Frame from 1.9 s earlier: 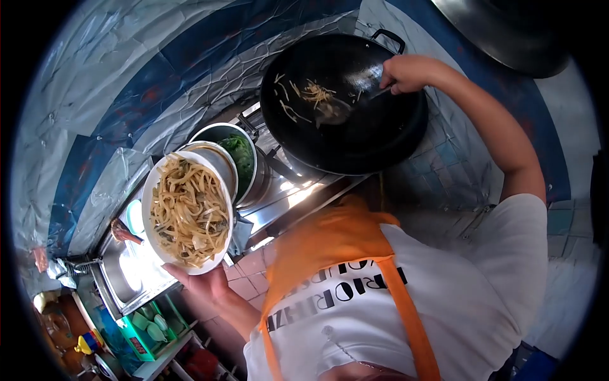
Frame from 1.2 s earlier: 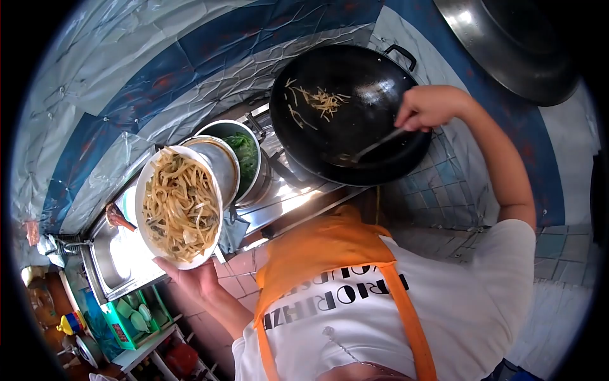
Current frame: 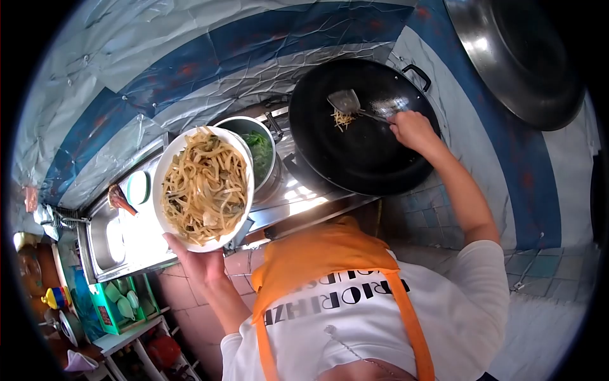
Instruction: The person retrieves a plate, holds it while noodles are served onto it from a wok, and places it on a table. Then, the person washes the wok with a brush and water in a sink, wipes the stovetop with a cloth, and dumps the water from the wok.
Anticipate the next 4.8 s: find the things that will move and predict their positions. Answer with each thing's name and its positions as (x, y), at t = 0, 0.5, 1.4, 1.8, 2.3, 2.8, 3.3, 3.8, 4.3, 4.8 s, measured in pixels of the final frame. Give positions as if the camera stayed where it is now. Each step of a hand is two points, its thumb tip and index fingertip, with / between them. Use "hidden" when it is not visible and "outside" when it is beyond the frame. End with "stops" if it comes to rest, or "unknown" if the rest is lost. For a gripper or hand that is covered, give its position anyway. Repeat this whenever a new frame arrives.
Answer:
white plate of noodles: (204, 189) (217, 184) (262, 181) (294, 173) (325, 143) (314, 153) (237, 167) (230, 179) (236, 173) (231, 175)
metal spatula with wooden handle: (367, 113) (407, 117) (383, 133) (378, 100) (416, 110) (422, 111) (362, 119) (373, 127) (371, 118) (423, 136)
left hand: (165, 234)/(177, 212) (170, 229)/(186, 204) (203, 215)/(224, 191) (237, 193)/(258, 175) (278, 153)/(294, 143) (256, 169)/(278, 155) (185, 209)/(206, 184) (181, 219)/(197, 194) (185, 212)/(205, 188) (183, 213)/(200, 192)
right hand: (393, 129)/(392, 122) (440, 116)/(438, 114) (424, 146)/(420, 135) (423, 136)/(421, 124) (489, 182)/(491, 168) (473, 165)/(472, 151) (396, 137)/(395, 132) (409, 134)/(406, 127) (409, 127)/(406, 122) (444, 137)/(442, 131)

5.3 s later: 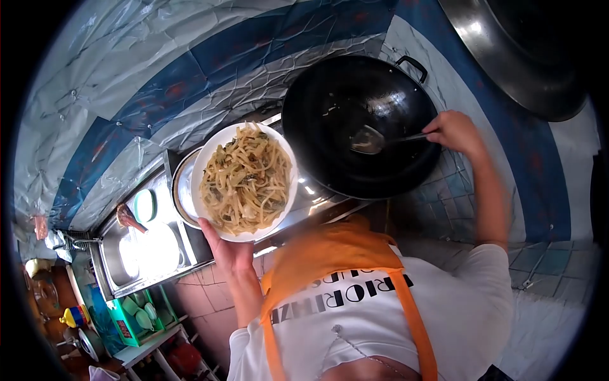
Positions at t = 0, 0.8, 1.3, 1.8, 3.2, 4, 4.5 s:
white plate of noodles: (245, 182) (284, 159) (292, 162) (285, 173) (332, 144) (364, 168) (384, 201)
metal spatula with wooden handle: (394, 141) (375, 121) (422, 132) (350, 105) (410, 95) (344, 56) (344, 56)
left hand: (200, 219)/(216, 198) (236, 180)/(253, 164) (242, 183)/(261, 166) (236, 202)/(252, 183) (286, 160)/(301, 148) (319, 131)/(347, 147) (354, 86)/(378, 122)
right hand: (432, 138)/(429, 131) (451, 170)/(451, 154) (459, 148)/(457, 140) (390, 132)/(387, 122) (448, 176)/(450, 160) (417, 226)/(394, 215) (358, 243)/(362, 238)

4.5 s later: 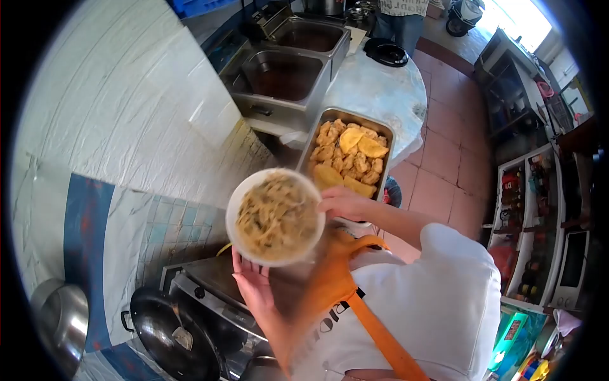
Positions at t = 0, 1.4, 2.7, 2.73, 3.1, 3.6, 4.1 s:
white plate of noodles: (276, 217) (352, 146) (352, 146) (352, 146) (352, 146) (352, 146) hidden
large black wok: (175, 335) (175, 335) (155, 340) (152, 342) outside outside (422, 380)
left hand: (230, 276)/(236, 250) (263, 315)/(259, 310) (208, 373)/(211, 374) (208, 375)/(211, 377) outside (456, 346)/(449, 352) (481, 341)/(476, 343)
right hand: (317, 207)/(310, 209) (198, 152)/(189, 151) (100, 328)/(97, 324) (97, 329)/(94, 326) unknown

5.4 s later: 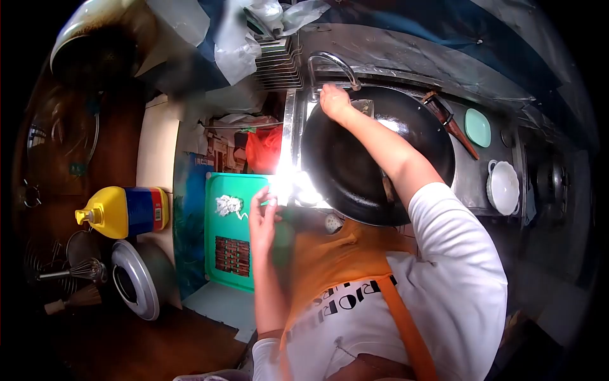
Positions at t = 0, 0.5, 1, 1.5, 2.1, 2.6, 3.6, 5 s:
metal spatula with wooden handle: (378, 162) (378, 162) (349, 160) (342, 165) (311, 136) (317, 136) (279, 157) (322, 159)
large black wok: (378, 155) (378, 155) (378, 155) (378, 155) (378, 155) (378, 155) (381, 159) (436, 186)
brown bristle wok brush: (450, 124) (450, 124) (442, 119) (477, 114) (483, 110) (472, 112) (421, 94) (456, 92)
left hand: (272, 198)/(267, 189) (336, 160)/(334, 149) (392, 179)/(374, 180) (373, 167)/(376, 169) (331, 170)/(324, 161) (320, 182)/(314, 171) (303, 188)/(292, 188) (331, 217)/(324, 216)
right hand: (321, 96)/(325, 92) (353, 135)/(353, 128) (456, 138)/(461, 135) (490, 137)/(497, 138) (492, 140)/(492, 148) (481, 142)/(479, 149) (450, 112)/(445, 97) (498, 91)/(489, 77)

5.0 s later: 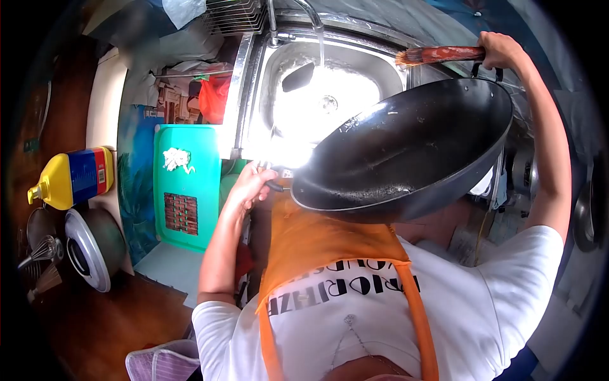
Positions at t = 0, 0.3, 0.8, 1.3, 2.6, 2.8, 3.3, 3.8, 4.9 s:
metal spatula with wooden handle: (279, 110) (259, 104) (266, 92) (309, 111) (295, 108) (295, 108) (295, 108) (295, 108) (282, 89)
large black wok: (402, 150) (372, 134) (339, 109) (337, 107) (337, 107) (337, 107) (337, 107) (337, 107) (344, 109)
brown bristle wok brush: (441, 55) (419, 63) (397, 66) (411, 64) (53, 178) (50, 186) (49, 182) (349, 73) (353, 103)
left hand: (276, 173)/(268, 172) (252, 157)/(249, 148) (245, 136)/(235, 129) (278, 118)/(262, 109) unknown
right hand: (492, 66)/(484, 50) (462, 71)/(453, 61) (433, 83)/(425, 63) (426, 100)/(426, 104) (73, 159)/(83, 183) (65, 171)/(74, 191) (69, 163)/(72, 194) (396, 97)/(389, 111) (385, 119)/(379, 106)

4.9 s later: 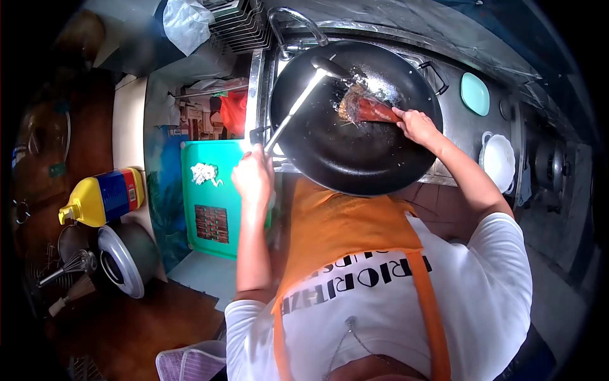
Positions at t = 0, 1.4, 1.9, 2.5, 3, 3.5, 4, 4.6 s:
brown bristle wok brush: (368, 110) (351, 102) (425, 137) (329, 86) (379, 103) (370, 80) (366, 165) (382, 120)
right hand: (400, 123)/(394, 110) (379, 111)/(376, 100) (444, 119)/(442, 112) (358, 96)/(355, 87) (401, 109)/(403, 103) (389, 100)/(391, 88) (402, 154)/(390, 153) (411, 124)/(404, 113)

